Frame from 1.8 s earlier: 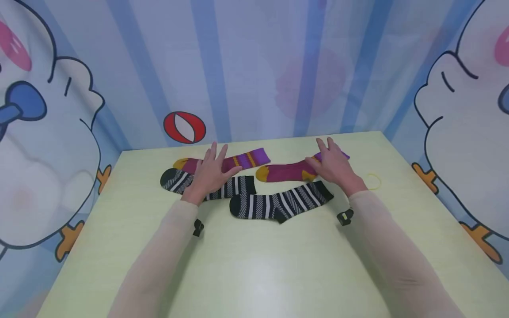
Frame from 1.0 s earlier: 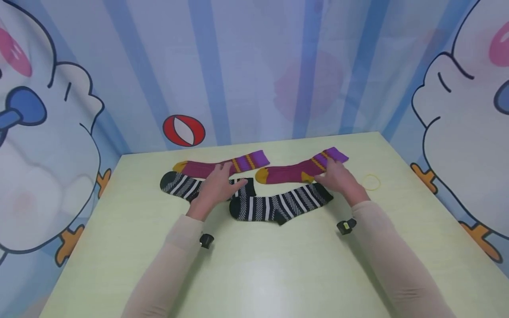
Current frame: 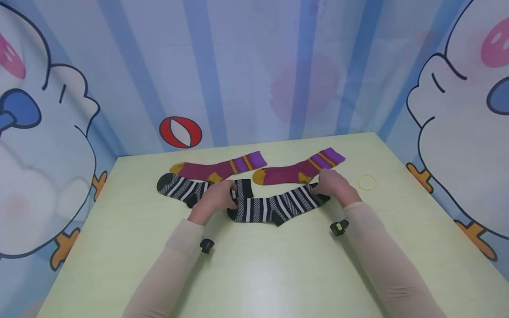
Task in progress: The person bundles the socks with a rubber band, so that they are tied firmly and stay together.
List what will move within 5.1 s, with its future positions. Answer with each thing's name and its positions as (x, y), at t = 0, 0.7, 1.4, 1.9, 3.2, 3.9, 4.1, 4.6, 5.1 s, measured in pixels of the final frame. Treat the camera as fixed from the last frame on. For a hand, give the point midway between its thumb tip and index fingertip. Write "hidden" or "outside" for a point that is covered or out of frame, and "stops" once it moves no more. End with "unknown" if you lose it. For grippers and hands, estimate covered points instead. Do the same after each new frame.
black and white striped sock: (278, 207) (279, 207) (278, 207) (278, 206) (277, 207) (261, 211) (257, 214) (250, 219) (247, 221)
left hand: (237, 195) (236, 197) (238, 197) (236, 201) (233, 196) (219, 199) (215, 200) (208, 204) (205, 209)
right hand: (310, 187) (310, 187) (306, 187) (310, 185) (310, 187) (301, 191) (298, 195) (293, 200) (290, 203)

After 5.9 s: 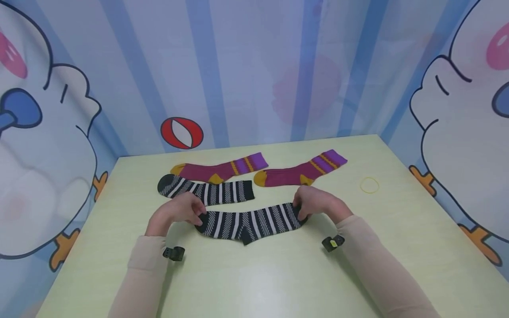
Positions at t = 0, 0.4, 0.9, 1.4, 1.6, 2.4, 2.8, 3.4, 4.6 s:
left hand: (207, 214) (207, 216) (206, 217) (206, 218) (206, 218) (200, 195) (193, 183) (180, 170) (173, 175)
right hand: (293, 208) (293, 209) (294, 209) (294, 209) (295, 209) (272, 198) (257, 186) (249, 181) (246, 182)

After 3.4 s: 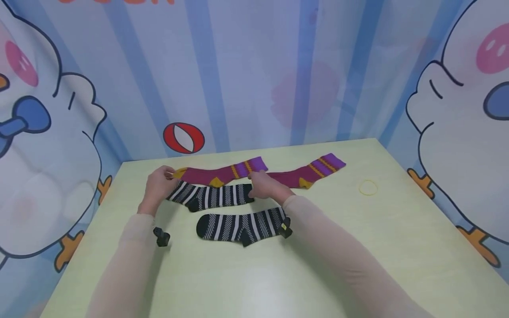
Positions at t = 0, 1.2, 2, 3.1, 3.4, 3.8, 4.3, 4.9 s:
left hand: (181, 173) (175, 179) (178, 184) (175, 183) (174, 183) (173, 184) (172, 180) (180, 170)

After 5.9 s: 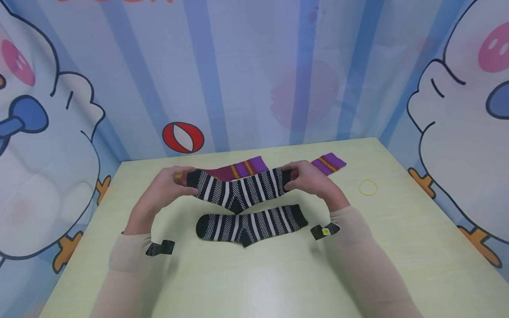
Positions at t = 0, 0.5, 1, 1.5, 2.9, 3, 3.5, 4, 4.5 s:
black and white striped sock: (238, 193) (248, 208) (249, 220) (249, 222) stops
left hand: (201, 177) (212, 193) (214, 207) (213, 212) (211, 218) stops
right hand: (280, 177) (290, 188) (296, 198) (295, 202) (292, 211) stops

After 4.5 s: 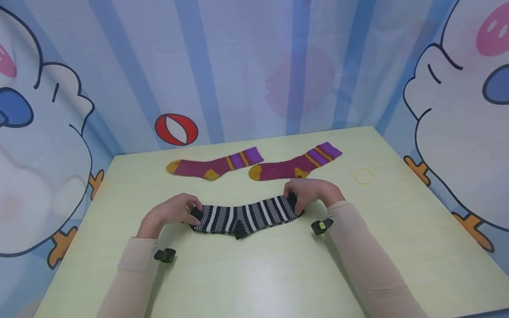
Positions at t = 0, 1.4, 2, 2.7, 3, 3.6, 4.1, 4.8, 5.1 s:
left hand: (205, 212) (209, 211) (213, 197) (241, 166) (247, 161) (253, 164) (256, 166) stops
right hand: (287, 202) (290, 202) (287, 189) (302, 157) (311, 149) (318, 148) (319, 149) (321, 155) (322, 156)

